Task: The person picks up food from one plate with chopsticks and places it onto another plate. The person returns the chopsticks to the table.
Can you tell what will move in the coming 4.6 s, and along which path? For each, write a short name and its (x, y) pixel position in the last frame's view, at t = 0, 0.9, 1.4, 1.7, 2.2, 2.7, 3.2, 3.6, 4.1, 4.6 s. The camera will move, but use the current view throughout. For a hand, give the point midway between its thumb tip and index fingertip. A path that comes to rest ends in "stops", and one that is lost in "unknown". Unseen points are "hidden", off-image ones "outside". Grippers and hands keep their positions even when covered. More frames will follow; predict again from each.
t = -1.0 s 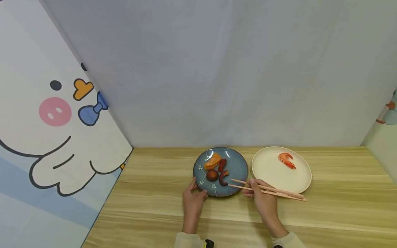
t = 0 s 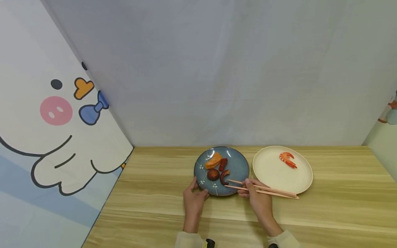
pair of pink chopsticks: (262, 189) (255, 189) (253, 188) (256, 187) (258, 187) (255, 186) (252, 185) (251, 184) (255, 182) (261, 181)
right hand: (239, 177) (233, 176) (231, 175) (233, 175) (236, 175) (233, 174) (232, 173) (231, 172) (234, 170) (239, 169)

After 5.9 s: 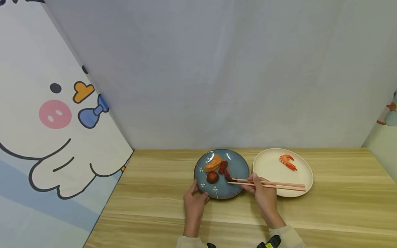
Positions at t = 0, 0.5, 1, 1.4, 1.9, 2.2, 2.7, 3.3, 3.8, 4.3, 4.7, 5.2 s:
pair of pink chopsticks: (268, 184) (270, 183) (271, 183) (274, 183) (277, 182) (277, 183) (280, 182) (283, 181) (286, 181) (290, 181) (296, 182) (301, 183)
dark red octopus tentacle: (228, 176) (228, 175) (229, 175) (231, 174) (232, 173) (232, 173) (235, 172) (238, 171) (240, 171) (243, 170) (248, 170) (253, 169)
right hand: (245, 172) (246, 172) (248, 171) (250, 170) (251, 170) (251, 170) (253, 170) (256, 169) (259, 169) (262, 168) (267, 168) (272, 168)

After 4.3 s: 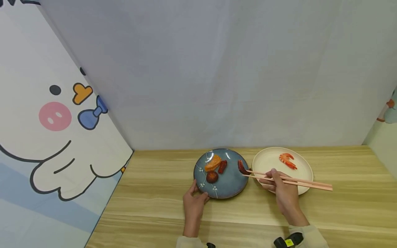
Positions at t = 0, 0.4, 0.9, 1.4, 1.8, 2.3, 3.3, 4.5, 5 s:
pair of pink chopsticks: (288, 180) (295, 180) (300, 181) (304, 181) (308, 182) (316, 184) (326, 187) (339, 190) (341, 191)
dark red octopus tentacle: (243, 169) (247, 169) (252, 169) (257, 167) (260, 168) (265, 168) (272, 169) (282, 171) (285, 172)
right hand: (262, 167) (266, 167) (271, 167) (275, 167) (279, 167) (284, 167) (291, 169) (303, 170) (306, 171)

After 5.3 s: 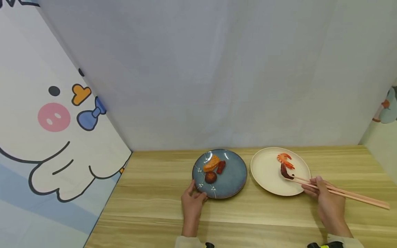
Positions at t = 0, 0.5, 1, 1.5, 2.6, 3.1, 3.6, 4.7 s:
pair of pink chopsticks: (339, 191) (340, 191) (341, 191) (346, 189) (345, 183) (345, 182) (350, 189) (347, 188)

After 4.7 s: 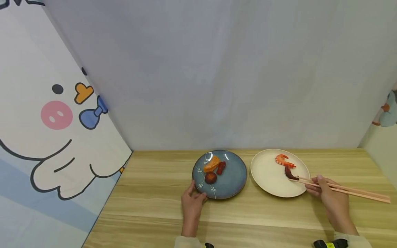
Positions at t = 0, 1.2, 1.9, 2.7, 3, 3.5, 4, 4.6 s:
pair of pink chopsticks: (341, 189) (342, 190) (327, 184) (317, 183) (314, 183) (310, 182) (306, 183) (301, 182)
right hand: (305, 173) (304, 170) (292, 168) (283, 167) (280, 167) (277, 168) (273, 168) (269, 168)

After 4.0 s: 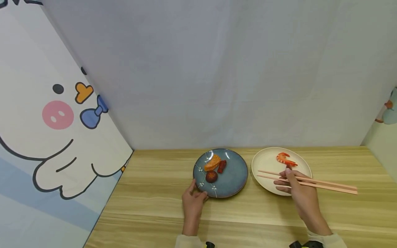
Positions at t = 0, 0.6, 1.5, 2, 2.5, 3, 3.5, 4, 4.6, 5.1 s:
pair of pink chopsticks: (308, 182) (303, 181) (292, 180) (287, 180) (283, 179) (280, 178) (279, 178) (277, 178) (275, 177) (273, 177)
right hand: (274, 167) (271, 167) (262, 167) (258, 167) (255, 167) (253, 168) (252, 167) (251, 167) stops

